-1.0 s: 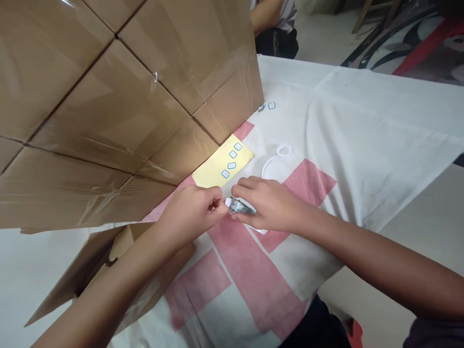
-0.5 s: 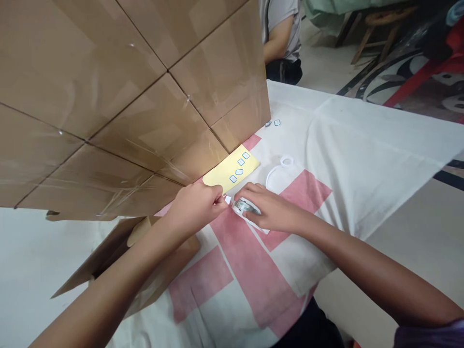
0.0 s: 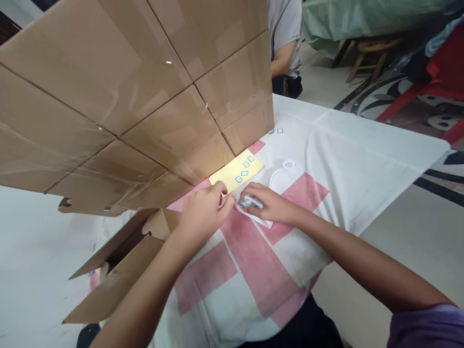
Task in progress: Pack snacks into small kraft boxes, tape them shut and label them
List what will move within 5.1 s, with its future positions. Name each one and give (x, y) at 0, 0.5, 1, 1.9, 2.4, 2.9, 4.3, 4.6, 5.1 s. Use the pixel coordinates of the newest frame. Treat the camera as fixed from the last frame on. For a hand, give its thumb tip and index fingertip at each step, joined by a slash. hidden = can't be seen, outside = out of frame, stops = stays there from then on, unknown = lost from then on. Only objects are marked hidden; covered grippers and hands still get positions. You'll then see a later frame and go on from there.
small white tape dispenser: (253, 207) (253, 207) (253, 207) (242, 202) (231, 209) (239, 214) (241, 206) stops
strip of clear tape with white tab: (237, 199) (237, 203) (236, 202) (222, 196) (200, 214) (192, 234) (215, 213) (217, 213) (220, 214)
left hand: (230, 194)/(225, 198) (236, 199)/(235, 208) (234, 201)/(231, 214) (220, 195)/(213, 210) (188, 216)/(188, 234) (170, 242)/(173, 261) (210, 218)/(208, 235) (212, 218)/(211, 235) (216, 218)/(214, 235)
right hand: (246, 209)/(242, 203) (244, 209)/(240, 203) (242, 206)/(239, 202) (237, 213)/(231, 195) (225, 216)/(224, 215) (240, 223)/(230, 214) (242, 205)/(239, 204) stops

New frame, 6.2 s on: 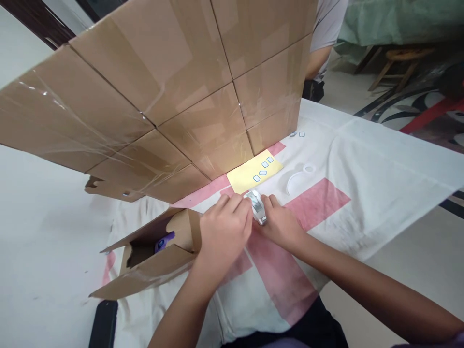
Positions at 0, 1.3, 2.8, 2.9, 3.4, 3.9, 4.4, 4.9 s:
long kraft box with purple snack: (156, 249) (156, 249) (156, 249) (156, 249) (151, 256) (153, 256) (148, 254) (147, 254)
strip of clear tape with white tab: hidden (266, 236) (262, 244) (254, 255) (66, 342) (101, 278) (133, 259) (141, 253)
left hand: (249, 206)/(247, 213) (280, 244)/(282, 252) (247, 245)/(247, 229) (201, 263)/(202, 254) (153, 271)/(139, 247) (180, 265)/(149, 249) (173, 266)/(151, 248) (175, 268)/(152, 241)
right hand: (257, 218)/(261, 201) (264, 221)/(277, 221) (269, 231)/(280, 242) (262, 235)/(275, 247) (155, 284)/(174, 287) (156, 256)/(166, 250) (170, 247)/(173, 213) (171, 235)/(175, 207)

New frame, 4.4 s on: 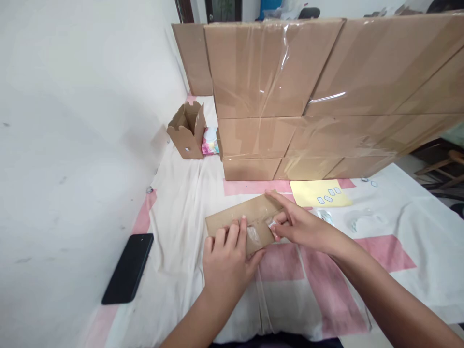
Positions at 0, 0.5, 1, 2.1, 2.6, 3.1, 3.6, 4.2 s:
long kraft box with purple snack: (244, 222) (243, 222) (244, 220) (269, 220) (289, 226) stops
strip of clear tape with white tab: (272, 225) (265, 222) (262, 217) (296, 213) stops
yellow label sheet: (320, 193) (320, 193) (320, 193) (320, 193) (317, 194) (339, 196) (356, 209) (350, 228)
blue-bordered white label: (320, 200) (320, 200) (320, 200) (320, 200) (320, 200) (324, 211) (328, 220) (315, 215)
left hand: (259, 244)/(244, 217) (263, 248)/(253, 213) (266, 242)/(259, 211) (263, 234)/(262, 209) (333, 281)/(346, 272) (363, 226)/(376, 214) (371, 219)/(383, 202) (355, 221)/(369, 212)
right hand: (270, 227)/(265, 196) (263, 216)/(259, 191) (265, 219)/(262, 191) (315, 243)/(298, 229) (342, 199)/(351, 196) (372, 193)/(358, 204) (405, 224)/(383, 226) (397, 216)/(385, 227)

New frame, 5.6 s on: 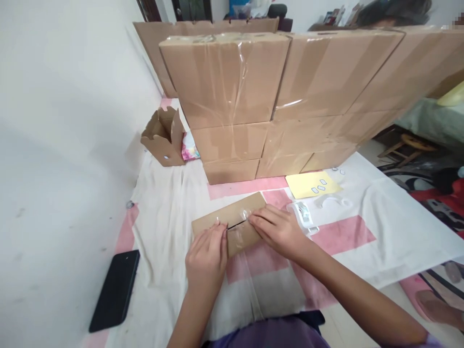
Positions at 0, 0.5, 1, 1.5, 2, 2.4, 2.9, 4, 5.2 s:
right hand: (255, 222)/(247, 219) (254, 215)/(250, 218) (260, 232)/(252, 233) (264, 243)/(247, 235) (255, 243)/(249, 231) (256, 242)/(250, 231) (255, 245)/(245, 229) (256, 252)/(246, 230) (255, 246)/(246, 218)

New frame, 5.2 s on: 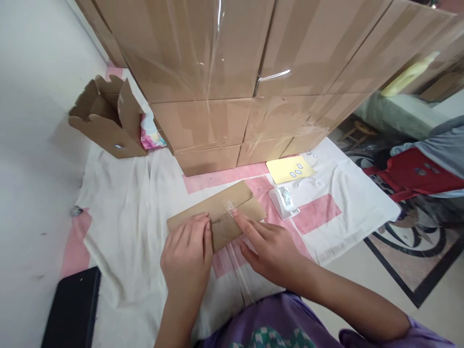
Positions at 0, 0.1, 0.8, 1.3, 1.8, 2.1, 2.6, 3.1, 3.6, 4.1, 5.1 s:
blue-bordered white label: hidden hidden hidden (224, 245) (277, 235) (271, 213) (259, 206) stops
left hand: (207, 226)/(210, 219) (207, 226)/(210, 219) (205, 227)/(210, 220) (216, 247)/(225, 240) (249, 244)/(249, 230) (237, 231)/(239, 218) (228, 235)/(235, 224) (228, 234)/(238, 220) (227, 236)/(238, 220) (228, 235)/(237, 220) (229, 232)/(237, 222)
right hand: (243, 239)/(233, 212) (241, 237)/(230, 210) (247, 239)/(239, 223) (255, 257)/(250, 245) (282, 242)/(284, 246) (277, 214)/(274, 213) (264, 209)/(262, 208) (265, 214)/(261, 204) (265, 220)/(261, 199) (265, 218)/(260, 200) (278, 232)/(272, 213)

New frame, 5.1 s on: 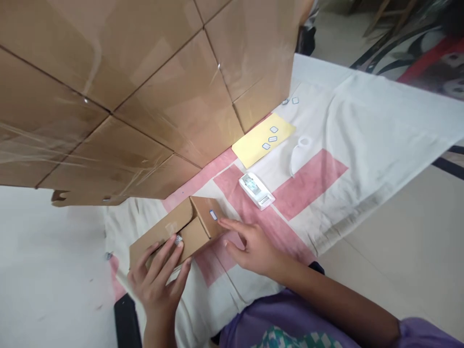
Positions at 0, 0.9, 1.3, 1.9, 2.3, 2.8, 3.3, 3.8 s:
long kraft box with purple snack: (178, 237) (179, 236) (176, 234) (172, 234) (180, 227) (401, 64) (310, 31) hidden
strip of clear tape with white tab: (178, 238) (178, 238) (178, 238) (178, 238) (199, 223) (431, 37) hidden hidden
clear plastic dispenser cover: (299, 153) (297, 107) (295, 104) (292, 100) (292, 100) (292, 100) hidden hidden
empty open kraft box: (83, 198) (83, 198) (83, 198) (83, 198) (83, 198) (83, 198) (83, 198) (70, 190)
pink and white snack packet: (101, 191) (101, 191) (101, 191) (101, 191) (101, 191) (101, 191) (101, 191) (103, 177)
left hand: (185, 254)/(182, 245) (185, 249)/(180, 237) (187, 248)/(183, 238) (185, 249)/(182, 245) (180, 273)/(180, 284) (203, 252)/(206, 252) (134, 251)/(124, 249) (99, 197)/(91, 198)
right hand: (230, 242)/(219, 222) (298, 98)/(296, 104) unknown

